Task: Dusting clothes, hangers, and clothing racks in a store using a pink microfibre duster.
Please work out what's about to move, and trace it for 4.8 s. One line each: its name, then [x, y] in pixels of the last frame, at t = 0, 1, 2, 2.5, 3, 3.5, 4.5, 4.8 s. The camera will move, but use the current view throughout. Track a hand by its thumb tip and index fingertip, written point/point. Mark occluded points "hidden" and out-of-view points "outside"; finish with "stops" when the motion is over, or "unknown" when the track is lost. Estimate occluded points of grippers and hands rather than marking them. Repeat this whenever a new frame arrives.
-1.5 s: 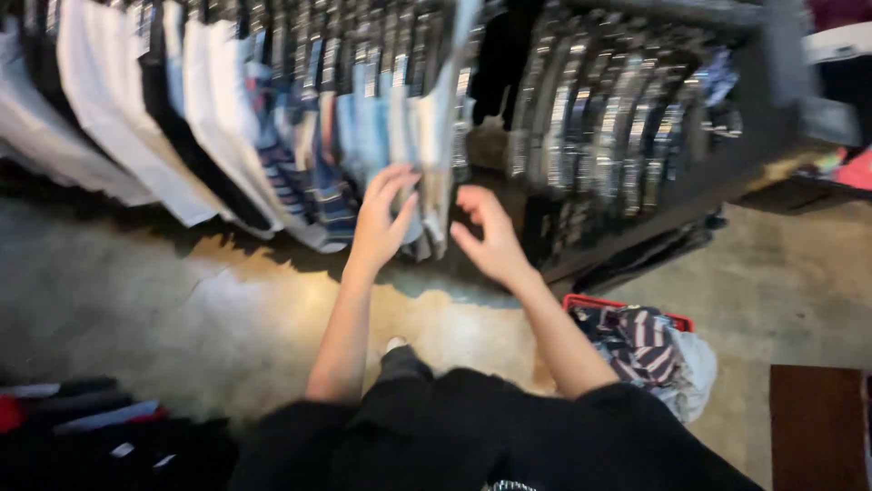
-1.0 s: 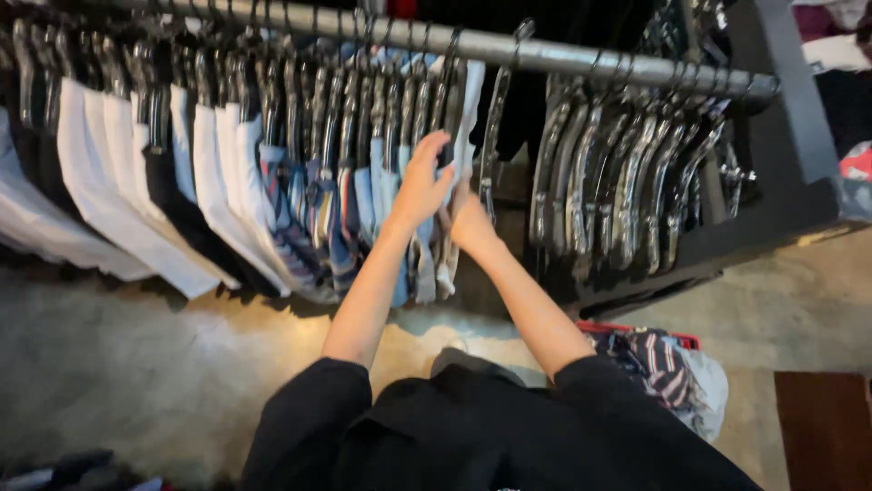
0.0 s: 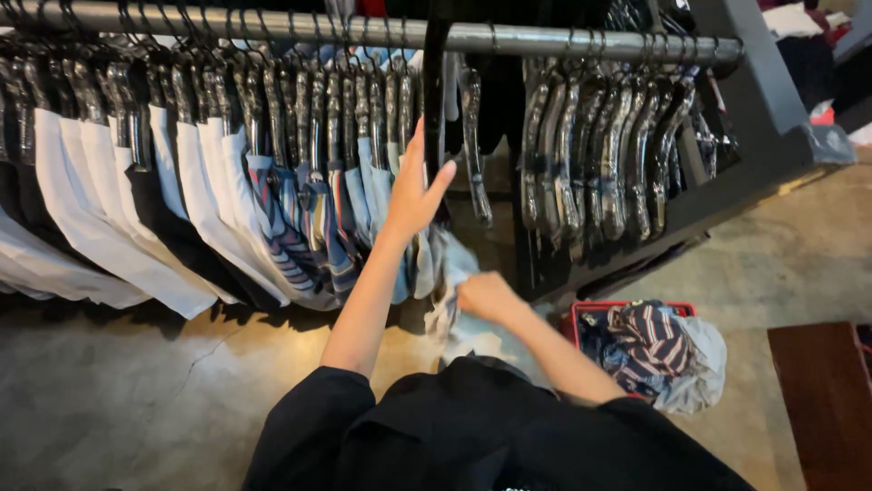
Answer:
cream-white garment: [454, 289] [637, 347] outside [667, 377] stops
left hand: [448, 166]/[422, 124] [603, 355]/[617, 337] [869, 335]/outside [742, 330]/[736, 280] [552, 294]/[539, 232] [421, 15]/outside outside outside
right hand: [465, 303]/[475, 302] [696, 369]/[710, 370] outside [769, 358]/[766, 343] [568, 281]/[576, 246] [480, 17]/outside outside outside

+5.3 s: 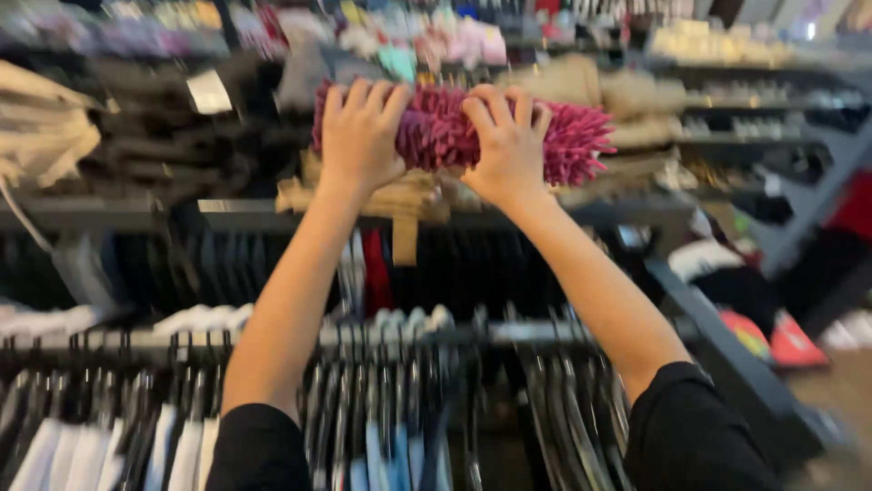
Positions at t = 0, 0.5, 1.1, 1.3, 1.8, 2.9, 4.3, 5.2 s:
pink microfibre duster: [461, 131] outside outside outside outside outside outside outside
matte black hanger: hidden hidden [417, 375] [425, 359] [473, 358] [412, 480] outside outside
right hand: [451, 169]/[466, 112] outside/[500, 451] outside outside outside/[607, 487] outside outside outside

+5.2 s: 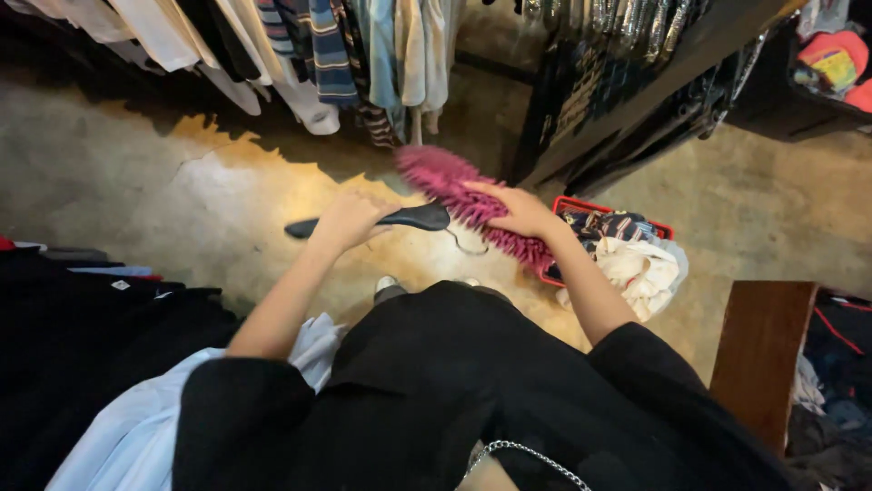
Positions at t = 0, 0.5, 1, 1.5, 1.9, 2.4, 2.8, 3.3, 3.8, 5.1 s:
pink microfibre duster: [473, 205] [471, 205] [483, 185] [424, 176] [418, 210] [440, 165] [442, 166] [447, 202] [441, 201] [454, 180]
matte black hanger: [425, 217] [417, 208] [420, 182] [407, 223] [303, 111] [331, 123] [374, 140] [404, 140] [430, 151] [392, 170]
left hand: [392, 226]/[399, 204] [382, 193]/[397, 189] [387, 205]/[387, 185] [402, 162]/[405, 159] [284, 122]/[318, 111] [339, 122]/[356, 109] [379, 138]/[379, 118] [414, 134]/[403, 103] [422, 161]/[420, 133] [399, 176]/[406, 167]
right hand: [491, 220]/[473, 177] [476, 221]/[462, 182] [473, 202]/[481, 162] [427, 214]/[435, 166] [447, 258]/[430, 217] [432, 209]/[444, 161] [437, 202]/[450, 155] [444, 205]/[445, 164] [448, 211]/[438, 174] [465, 204]/[444, 157]

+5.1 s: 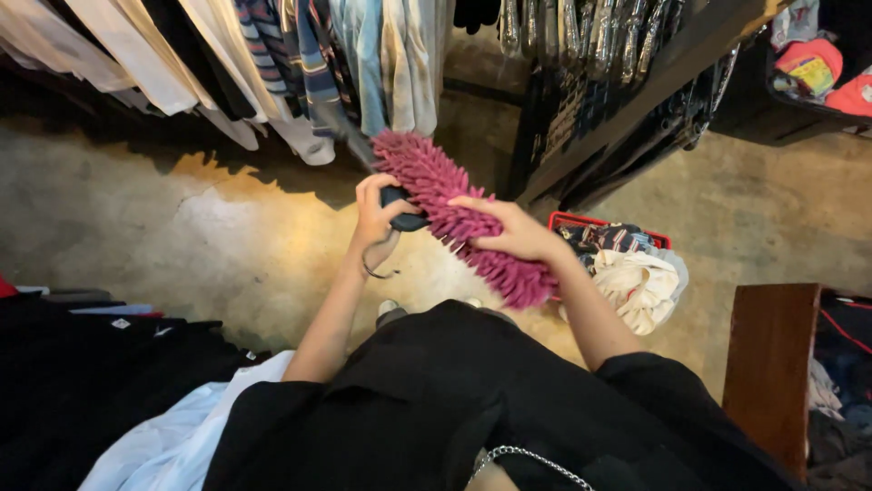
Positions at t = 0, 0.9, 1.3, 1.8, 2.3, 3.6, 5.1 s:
pink microfibre duster: [461, 218] [463, 192] [474, 207] [506, 112] [541, 82] [545, 96] [495, 189]
matte black hanger: [395, 205] [419, 183] [441, 149] outside [282, 60] stops
left hand: [405, 214]/[412, 206] [429, 200]/[416, 178] [426, 165]/[408, 145] outside outside outside [411, 189]/[414, 199]
right hand: [473, 242]/[450, 196] [474, 222]/[472, 179] [467, 226]/[487, 182] [494, 180]/[525, 134] [506, 126]/[555, 103] [517, 144]/[561, 113] [479, 223]/[499, 181]

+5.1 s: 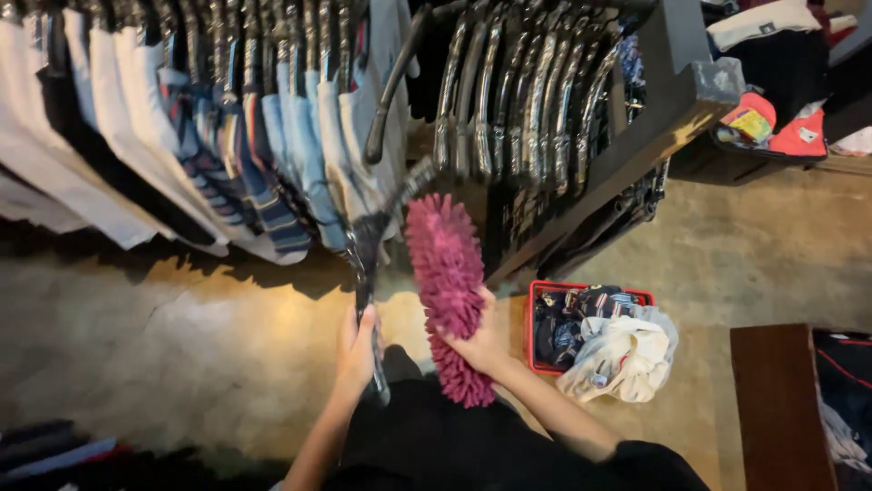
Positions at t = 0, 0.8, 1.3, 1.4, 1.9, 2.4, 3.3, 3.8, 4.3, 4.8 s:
pink microfibre duster: [451, 297] [465, 328] [455, 371] [432, 366] [429, 354] [452, 319] [431, 313] [415, 346] [428, 410] [439, 319]
glossy plastic-wrapped black hanger: [368, 239] [387, 345] [371, 368] [369, 374] [375, 386] [371, 351] [383, 349] [372, 342] [380, 346] [347, 367]
left hand: [371, 308]/[376, 315] [378, 381]/[376, 383] [323, 381]/[333, 363] [320, 375]/[340, 364] [321, 381]/[342, 371] [341, 385]/[344, 355] [376, 360]/[387, 354] [385, 377]/[373, 356] [377, 398]/[362, 334] [336, 392]/[346, 362]
right hand: [440, 331]/[453, 292] [449, 342]/[472, 315] [449, 379]/[442, 340] [441, 375]/[432, 337] [433, 369]/[422, 328] [452, 342]/[449, 301] [432, 336]/[456, 302] [412, 358]/[418, 334] [402, 412]/[400, 361] [418, 349]/[456, 295]

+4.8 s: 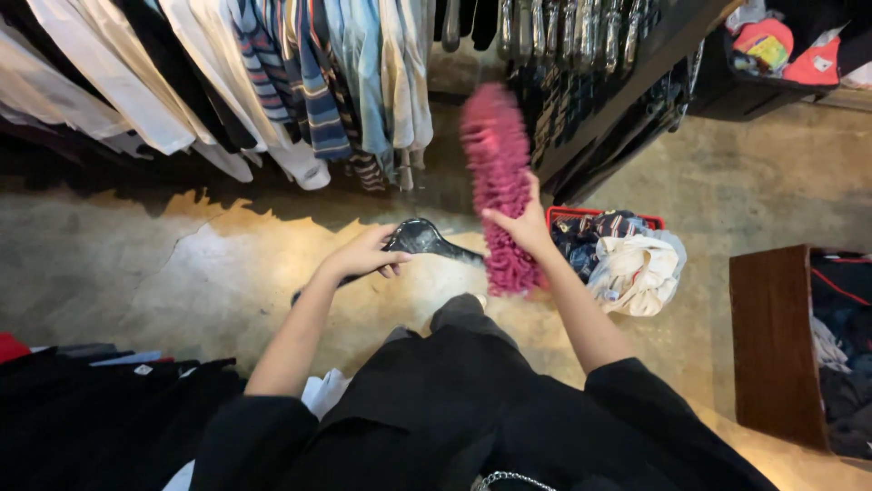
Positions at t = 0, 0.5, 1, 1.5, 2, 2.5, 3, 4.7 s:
pink microfibre duster: [501, 191] [426, 223] [438, 215] [450, 195] [441, 232] [486, 174] [495, 125] [459, 76]
glossy plastic-wrapped black hanger: [414, 239] [393, 253] [398, 228] [391, 210] [406, 228] [452, 81] outside hidden
left hand: [408, 258]/[410, 237] [405, 224]/[400, 195] [396, 211]/[401, 196] [392, 219]/[395, 207] [417, 221]/[402, 189] [465, 83]/[449, 31] outside unknown
right hand: [483, 216]/[515, 171] [446, 261]/[449, 217] [443, 248]/[454, 213] [449, 225]/[460, 190] [443, 266]/[460, 226] [481, 220]/[507, 177] [490, 165]/[516, 119] [468, 134]/[461, 101]

